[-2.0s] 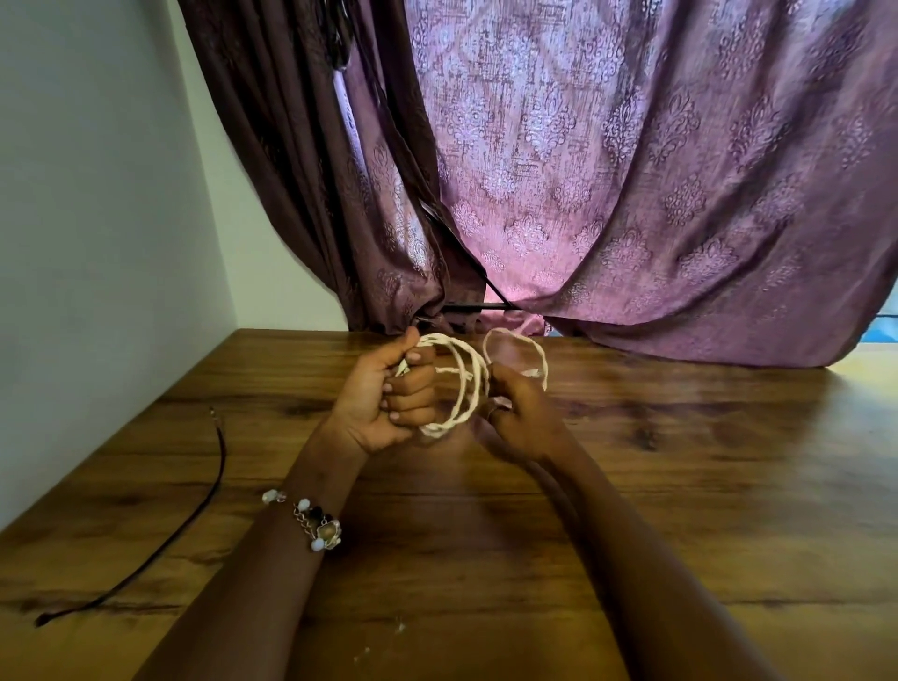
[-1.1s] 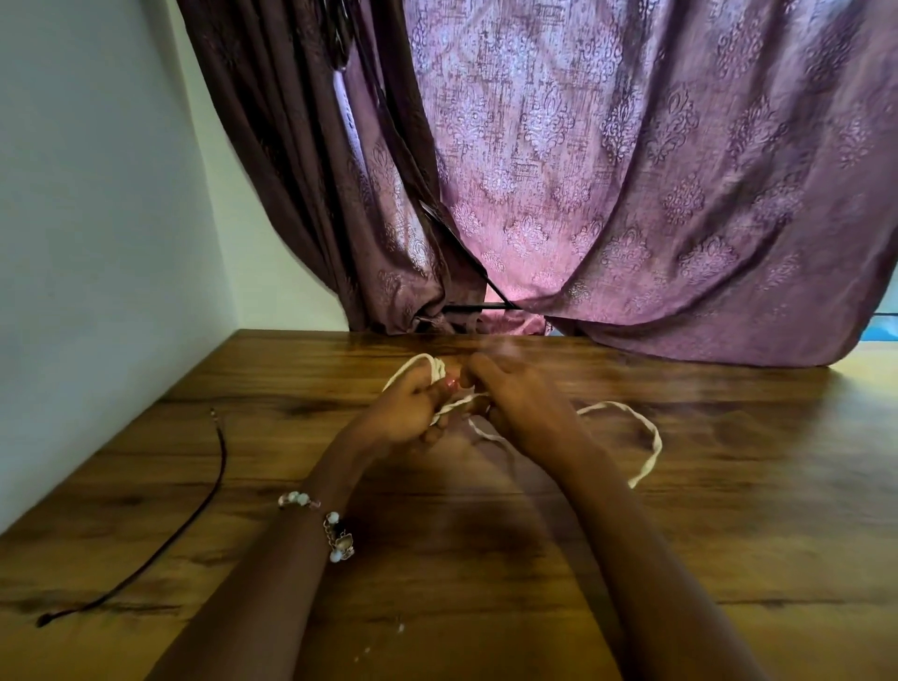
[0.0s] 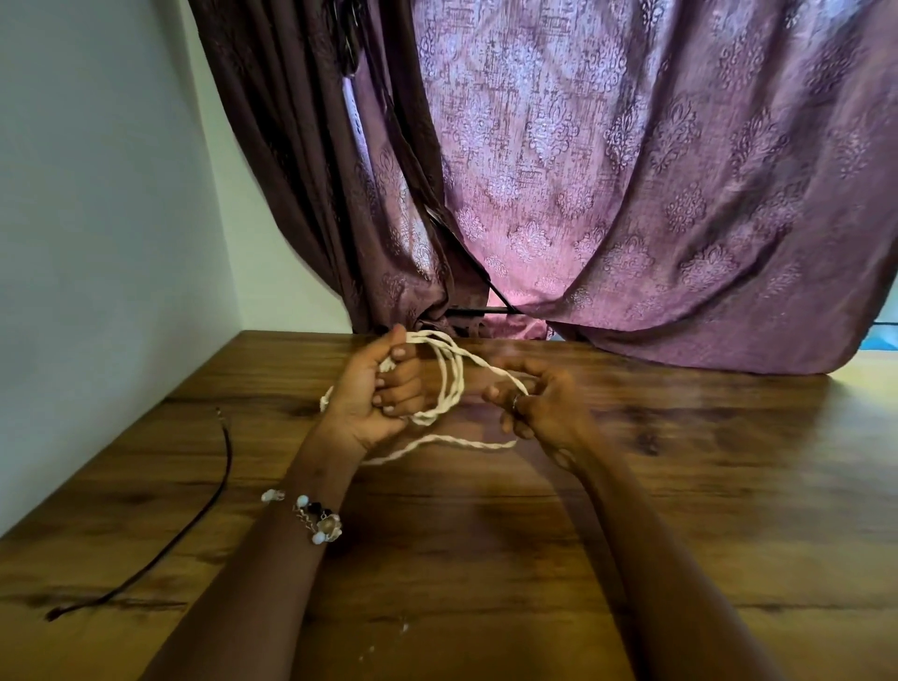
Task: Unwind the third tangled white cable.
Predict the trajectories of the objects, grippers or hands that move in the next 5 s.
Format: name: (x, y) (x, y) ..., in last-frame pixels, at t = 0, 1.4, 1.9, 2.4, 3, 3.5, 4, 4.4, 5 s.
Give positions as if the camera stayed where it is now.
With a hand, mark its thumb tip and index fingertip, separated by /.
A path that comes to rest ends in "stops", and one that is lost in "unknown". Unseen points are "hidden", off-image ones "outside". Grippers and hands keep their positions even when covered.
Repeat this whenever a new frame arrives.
white twisted cable: (432, 379) (366, 357) (391, 363) (458, 413) (445, 405) (432, 373) (408, 353) (402, 362) (437, 428)
left hand: (415, 331)/(403, 358) (310, 315)/(332, 337) (350, 317)/(371, 340) (470, 377)/(480, 418) (443, 363)/(447, 389) (401, 329)/(410, 350) (367, 311)/(380, 328) (391, 320)/(399, 341) (469, 387)/(482, 405)
right hand: (492, 394)/(487, 375) (475, 424)/(477, 366) (462, 450)/(443, 444) (481, 367)/(477, 376) (490, 394)/(500, 421) (527, 383)/(527, 399) (544, 369)/(530, 371) (463, 446)/(470, 461) (476, 369)/(471, 372)

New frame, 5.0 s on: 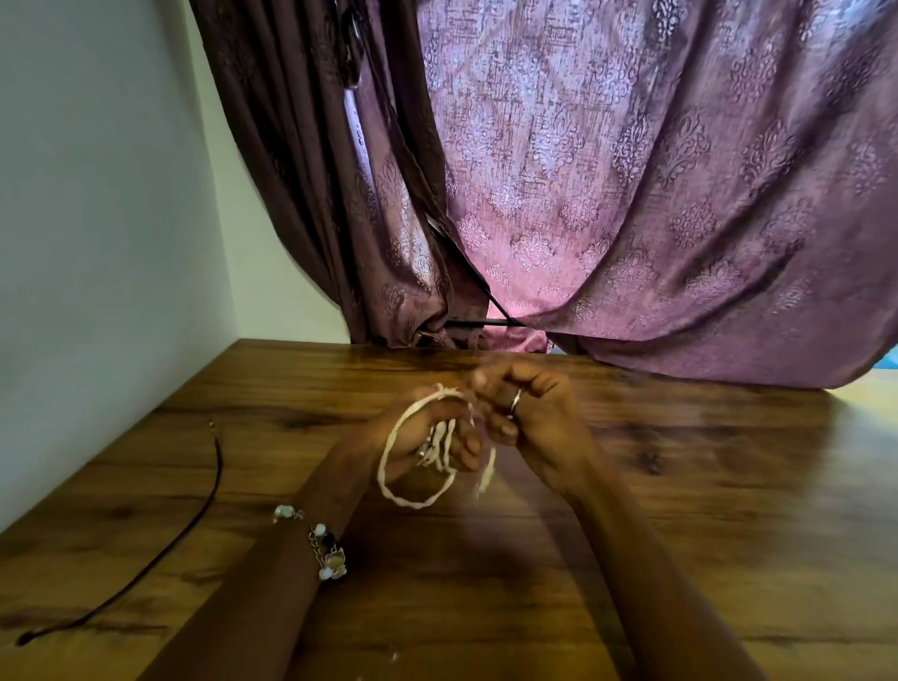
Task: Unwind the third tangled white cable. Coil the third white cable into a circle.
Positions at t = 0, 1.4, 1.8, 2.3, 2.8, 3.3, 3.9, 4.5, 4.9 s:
white twisted cable: (432, 444) (471, 436) (485, 439) (468, 425) (460, 404) (461, 407) (476, 432) (488, 453) (480, 440)
left hand: (466, 401)/(479, 420) (476, 396)/(488, 416) (491, 400)/(498, 419) (451, 390)/(464, 399) (426, 348)/(434, 379) (458, 374)/(453, 395) (465, 386)/(487, 418) (475, 401)/(483, 432) (465, 388)/(478, 417)
right hand: (474, 384)/(469, 386) (518, 360)/(511, 372) (544, 358)/(539, 365) (519, 383)/(511, 390) (490, 370)/(462, 382) (484, 384)/(466, 375) (492, 398)/(471, 388) (486, 414)/(474, 417) (494, 373)/(494, 417)

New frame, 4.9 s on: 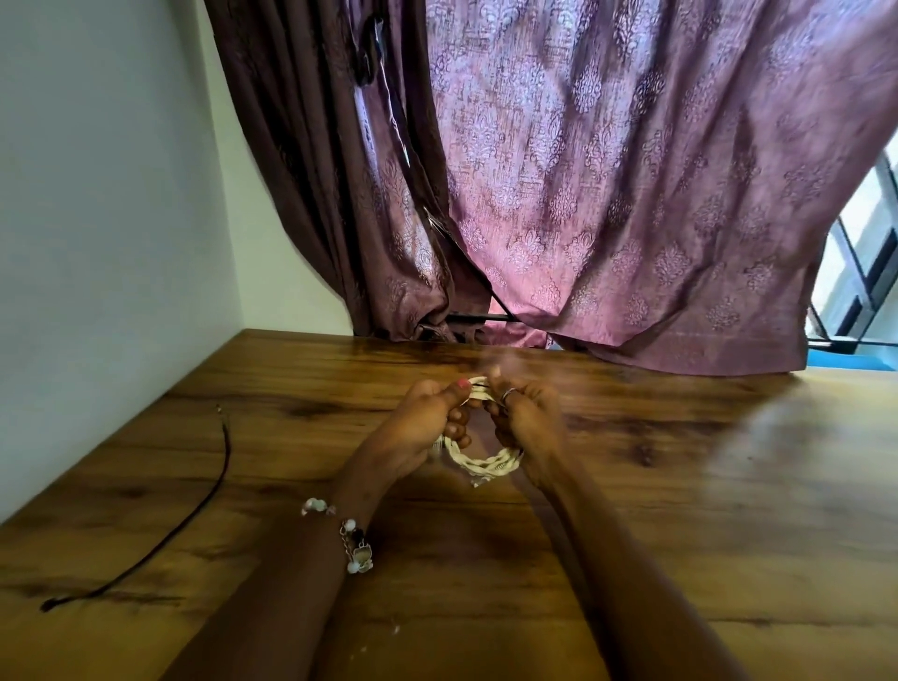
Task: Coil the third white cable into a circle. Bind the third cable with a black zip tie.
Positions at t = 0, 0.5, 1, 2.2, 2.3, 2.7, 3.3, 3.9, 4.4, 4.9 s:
white twisted cable: (481, 430) (470, 442) (461, 446) (515, 428) (517, 426) (512, 431) (517, 431) (509, 433) (503, 447) (508, 452)
black zip tie: (178, 528) (178, 528) (178, 528) (425, 355) (446, 363) (448, 383) (464, 404) (497, 408) (501, 433) (491, 421)
left hand: (467, 380)/(480, 408) (459, 394)/(462, 398) (252, 453)/(233, 445) (409, 349)/(407, 353) (408, 343)/(407, 349) (416, 341)/(407, 358) (432, 341)/(425, 352) (480, 383)/(471, 392) (503, 398)/(488, 393) (493, 387)/(480, 399)
right hand: (496, 366)/(495, 408) (476, 381)/(485, 414) (475, 381)/(484, 416) (538, 371)/(519, 376) (540, 374)/(522, 377) (534, 380)/(515, 381) (539, 387)/(520, 383) (529, 368)/(524, 383) (517, 394)/(505, 406) (516, 380)/(518, 419)

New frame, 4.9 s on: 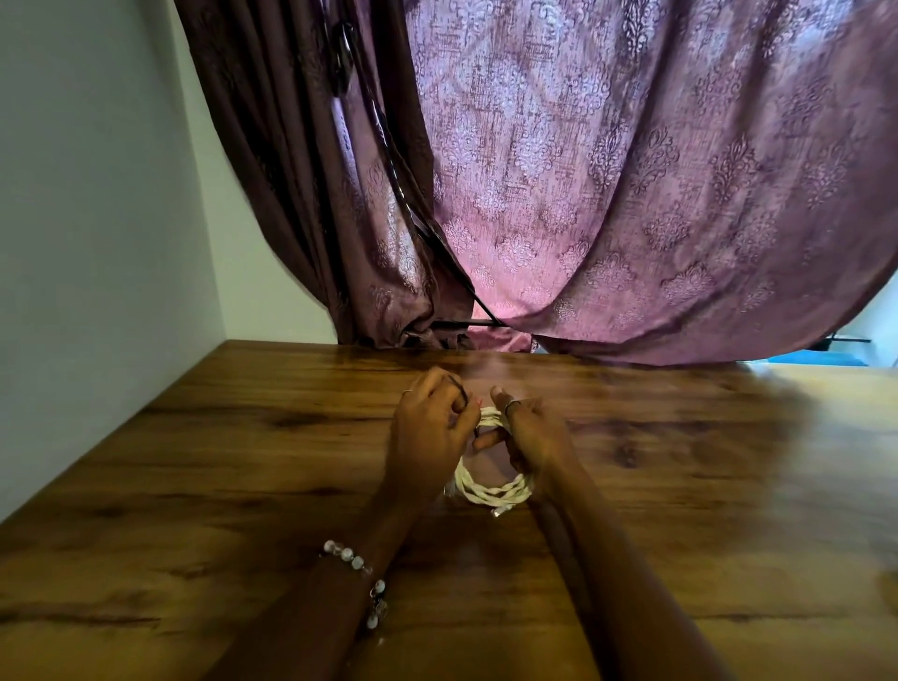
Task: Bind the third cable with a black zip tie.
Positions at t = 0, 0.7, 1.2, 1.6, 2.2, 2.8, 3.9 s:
white twisted cable: (491, 458) (484, 459) (479, 455) (487, 459) (489, 460) (485, 457) (502, 483)
black zip tie: (471, 428) (480, 423) (466, 428) (475, 449) (475, 457) (469, 459) (484, 488)
left hand: (474, 394)/(462, 406) (454, 390)/(465, 394) (424, 370)/(439, 377) (462, 389)/(466, 403) (470, 389)/(475, 397) (460, 389)/(467, 402) (479, 402)/(479, 416)
right hand: (498, 385)/(500, 425) (484, 398)/(478, 397) (487, 390)/(479, 386) (487, 395)/(482, 373) (485, 387)/(476, 383) (479, 391)/(471, 395) (479, 425)/(464, 412)

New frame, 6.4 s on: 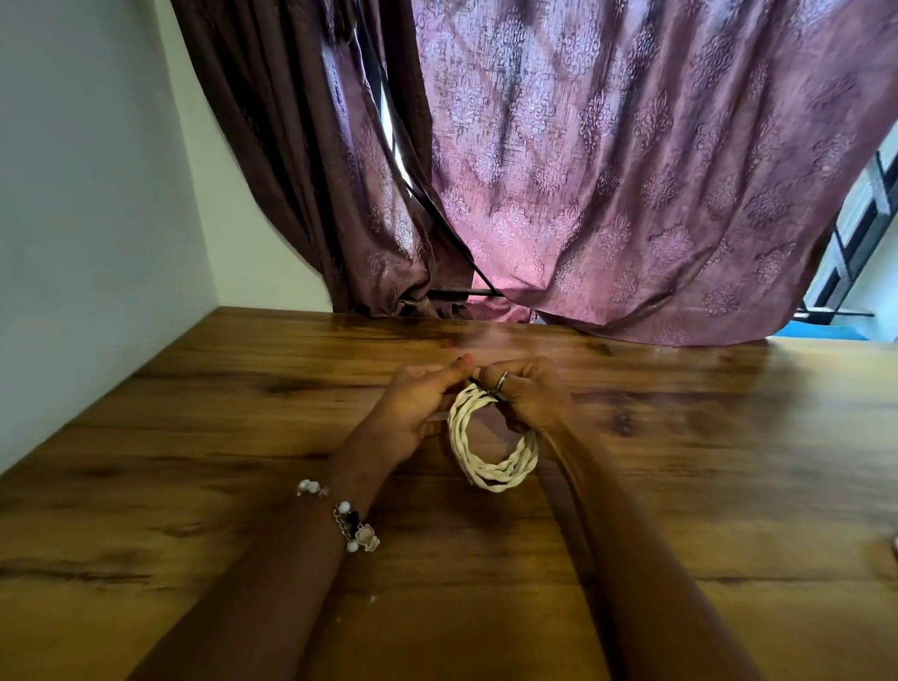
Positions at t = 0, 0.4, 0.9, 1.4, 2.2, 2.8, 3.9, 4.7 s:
white twisted cable: (491, 438) (476, 439) (477, 432) (464, 433) (482, 428) (479, 415) (496, 439) (460, 407)
black zip tie: (474, 382) (436, 357) (439, 365) (448, 367) (461, 352) (482, 338) (535, 313) (457, 455)
left hand: (474, 362)/(480, 377) (447, 350)/(448, 378) (439, 345)/(447, 361) (442, 334)/(445, 343) (439, 331)/(451, 332) (476, 372)/(485, 379) (491, 386)/(503, 389) (470, 370)/(459, 357)
right hand: (482, 380)/(477, 387) (463, 369)/(464, 390) (457, 396)/(454, 384) (453, 351)/(452, 383) (477, 371)/(461, 378) (479, 361)/(467, 358) (528, 325)/(516, 319) (548, 331)/(523, 337)

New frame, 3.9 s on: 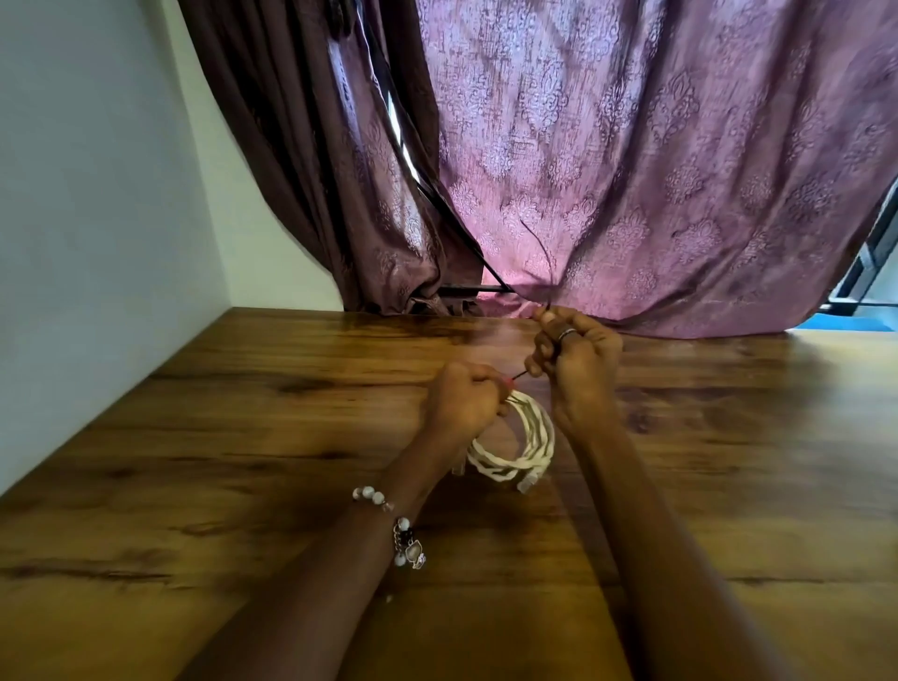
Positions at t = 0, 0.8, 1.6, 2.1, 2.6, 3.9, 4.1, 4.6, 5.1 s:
white twisted cable: (509, 438) (473, 405) (493, 414) (494, 432) (489, 417) (475, 414) (482, 415) (482, 408) (486, 418)
black zip tie: (547, 309) (470, 454) (499, 367) (513, 368) (491, 370) (470, 427) (474, 411) (470, 394) (497, 368)
left hand: (503, 384)/(515, 387) (482, 368)/(470, 355) (506, 370)/(501, 364) (507, 388)/(506, 376) (478, 368)/(483, 366) (488, 370)/(485, 366) (491, 385)/(487, 366) (491, 365)/(488, 358) (506, 384)/(496, 368)
right hand: (540, 321)/(528, 315) (561, 328)/(535, 334) (516, 400)/(503, 378) (518, 369)/(515, 347) (491, 382)/(499, 353) (475, 404)/(474, 386) (482, 396)/(482, 383) (497, 368)/(489, 347) (521, 372)/(518, 343)

